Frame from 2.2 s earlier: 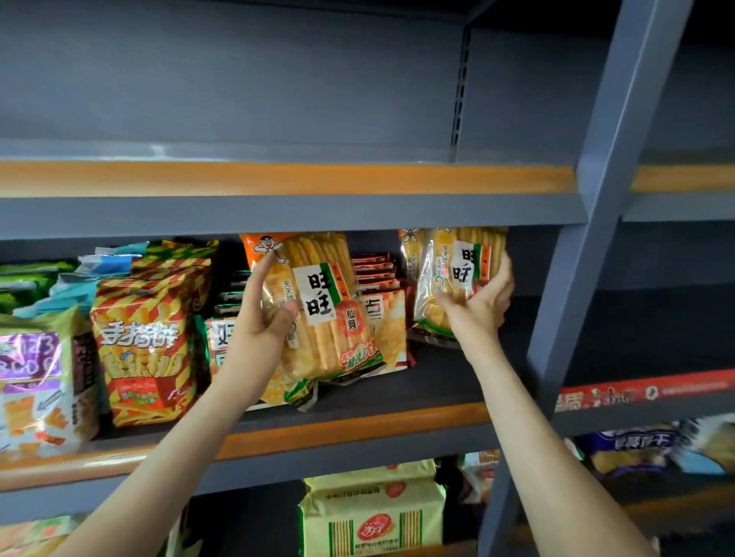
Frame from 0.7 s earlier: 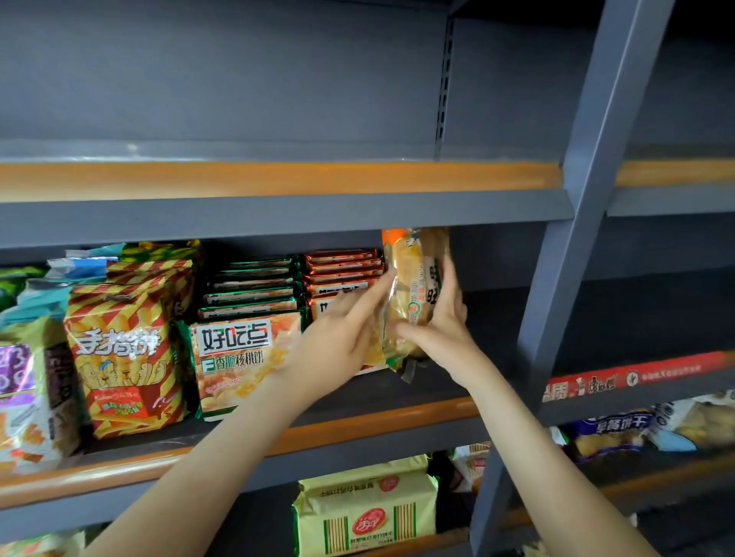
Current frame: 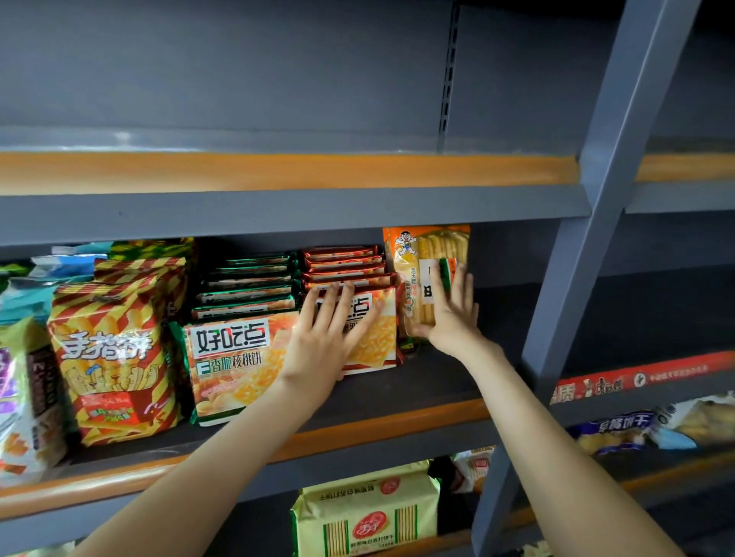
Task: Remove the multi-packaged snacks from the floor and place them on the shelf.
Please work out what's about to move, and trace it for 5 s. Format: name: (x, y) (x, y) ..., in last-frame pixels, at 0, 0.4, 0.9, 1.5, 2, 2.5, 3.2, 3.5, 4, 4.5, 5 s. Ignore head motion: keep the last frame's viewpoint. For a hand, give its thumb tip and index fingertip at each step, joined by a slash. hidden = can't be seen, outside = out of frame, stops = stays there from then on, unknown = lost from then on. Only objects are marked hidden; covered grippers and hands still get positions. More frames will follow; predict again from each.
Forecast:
orange and green rice cracker stick pack: hidden hidden hidden outside outside outside outside outside outside (545, 278) (492, 289)
left hand: (350, 349)/(378, 292) (353, 362)/(376, 296) (418, 380)/(409, 343) outside outside outside outside outside (699, 458)/(690, 407) (566, 333)/(567, 292) (558, 330)/(572, 291)
right hand: (410, 330)/(437, 261) (420, 317)/(422, 256) (442, 382)/(442, 334) outside outside outside outside outside outside (559, 310)/(573, 253) (513, 321)/(520, 260)

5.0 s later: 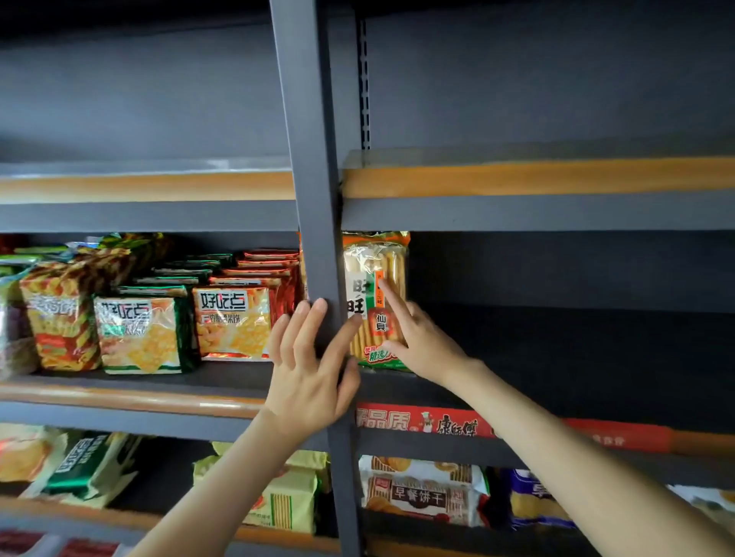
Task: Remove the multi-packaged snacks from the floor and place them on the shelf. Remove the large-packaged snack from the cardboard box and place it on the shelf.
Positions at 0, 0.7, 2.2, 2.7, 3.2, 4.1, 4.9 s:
orange and green rice cracker stick pack: (370, 301) (364, 297) hidden hidden hidden hidden (415, 314)
red bag of round snow rice crackers: outside outside outside outside outside outside (662, 408)
left hand: (353, 346)/(354, 307) (343, 325)/(356, 294) outside unknown
right hand: (382, 336)/(381, 273) (354, 339)/(332, 295) outside unknown

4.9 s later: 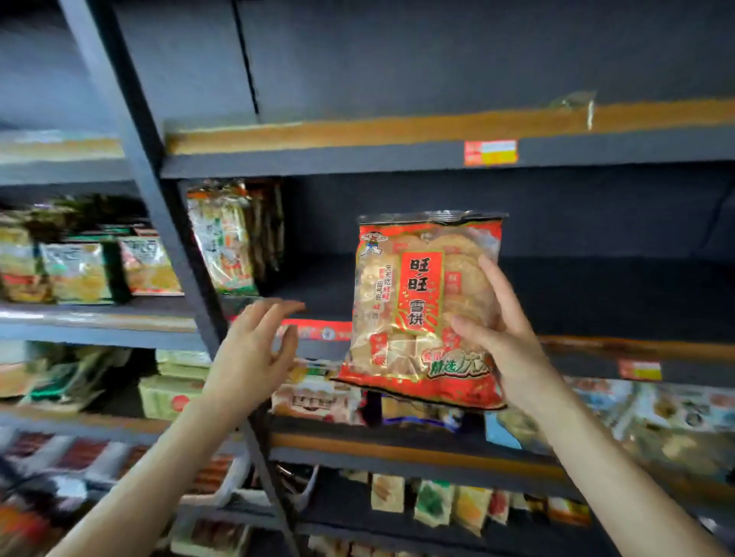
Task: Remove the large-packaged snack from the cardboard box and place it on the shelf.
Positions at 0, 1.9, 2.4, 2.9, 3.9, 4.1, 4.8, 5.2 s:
red bag of round snow rice crackers: (423, 310) (324, 220) stops
red bag of round snow rice crackers: outside outside outside outside outside (672, 470) (669, 476) (536, 324)
left hand: (292, 325)/(298, 305) (396, 357)/(405, 342) unknown
right hand: (448, 322)/(475, 256) (415, 306)/(414, 279) unknown

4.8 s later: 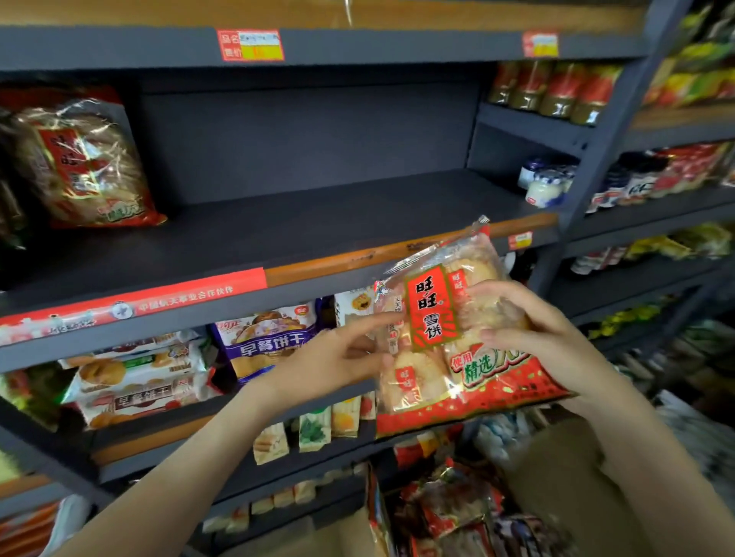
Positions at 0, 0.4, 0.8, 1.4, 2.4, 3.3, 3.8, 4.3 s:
red bag of round snow rice crackers: (454, 333) (340, 236) (83, 184) (85, 176) (49, 173) stops
red bag of round snow rice crackers: (459, 543) (459, 543) (459, 543) (459, 543) (459, 543) (459, 543) outside outside
left hand: (397, 359)/(410, 313) (238, 272)/(248, 238) outside outside (49, 290)/(62, 265) outside/(407, 551) outside/(444, 532) outside/(485, 551)
right hand: (470, 338)/(465, 291) (374, 247)/(371, 202) (89, 194)/(89, 136) (93, 219)/(114, 125) (86, 247)/(68, 194) outside outside outside

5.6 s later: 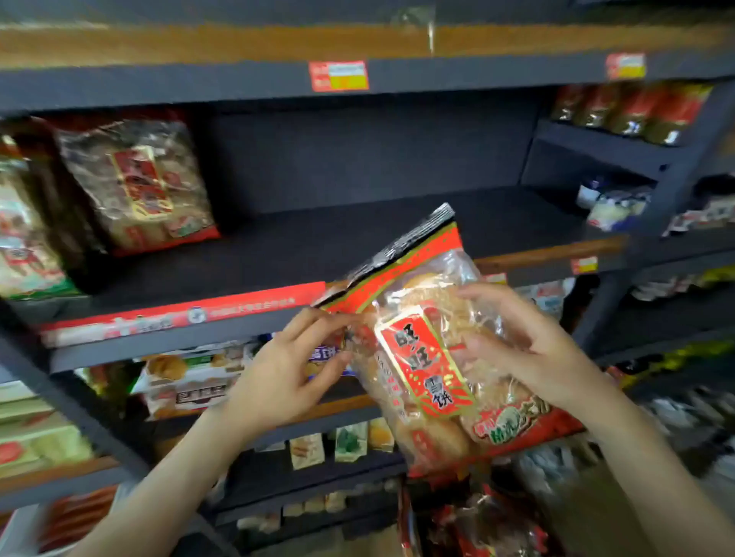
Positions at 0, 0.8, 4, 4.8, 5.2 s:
red bag of round snow rice crackers: (442, 356) (271, 191) hidden hidden hidden
red bag of round snow rice crackers: (494, 526) hidden (499, 528) (524, 538) (573, 472)
left hand: (346, 347)/(358, 315) (179, 233)/(176, 181) (466, 550)/(472, 523) (502, 539)/(493, 507) (543, 481)/(540, 434)
right hand: (458, 336)/(451, 297) (272, 218)/(283, 149) outside/(527, 529) outside/(532, 536) (573, 511)/(588, 468)

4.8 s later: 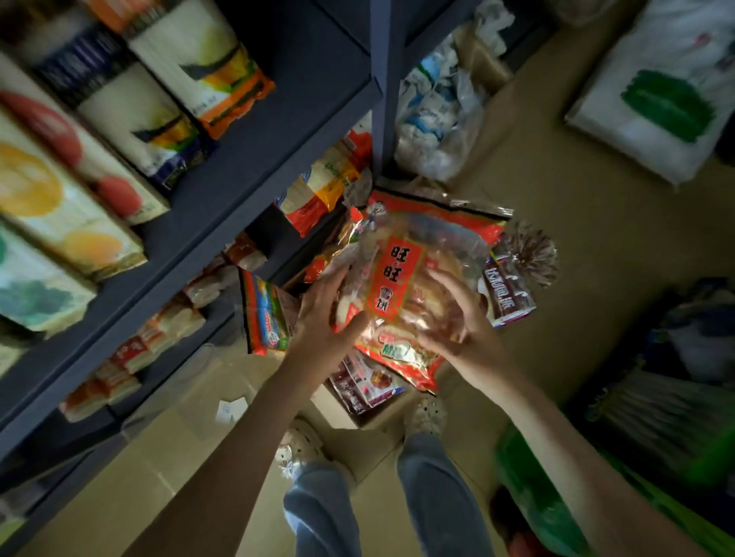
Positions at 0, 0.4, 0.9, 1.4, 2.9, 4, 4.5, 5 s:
red bag of round snow rice crackers: (269, 314) (269, 314) (269, 314) (269, 314) (269, 314) (280, 323) (268, 296) (50, 349)

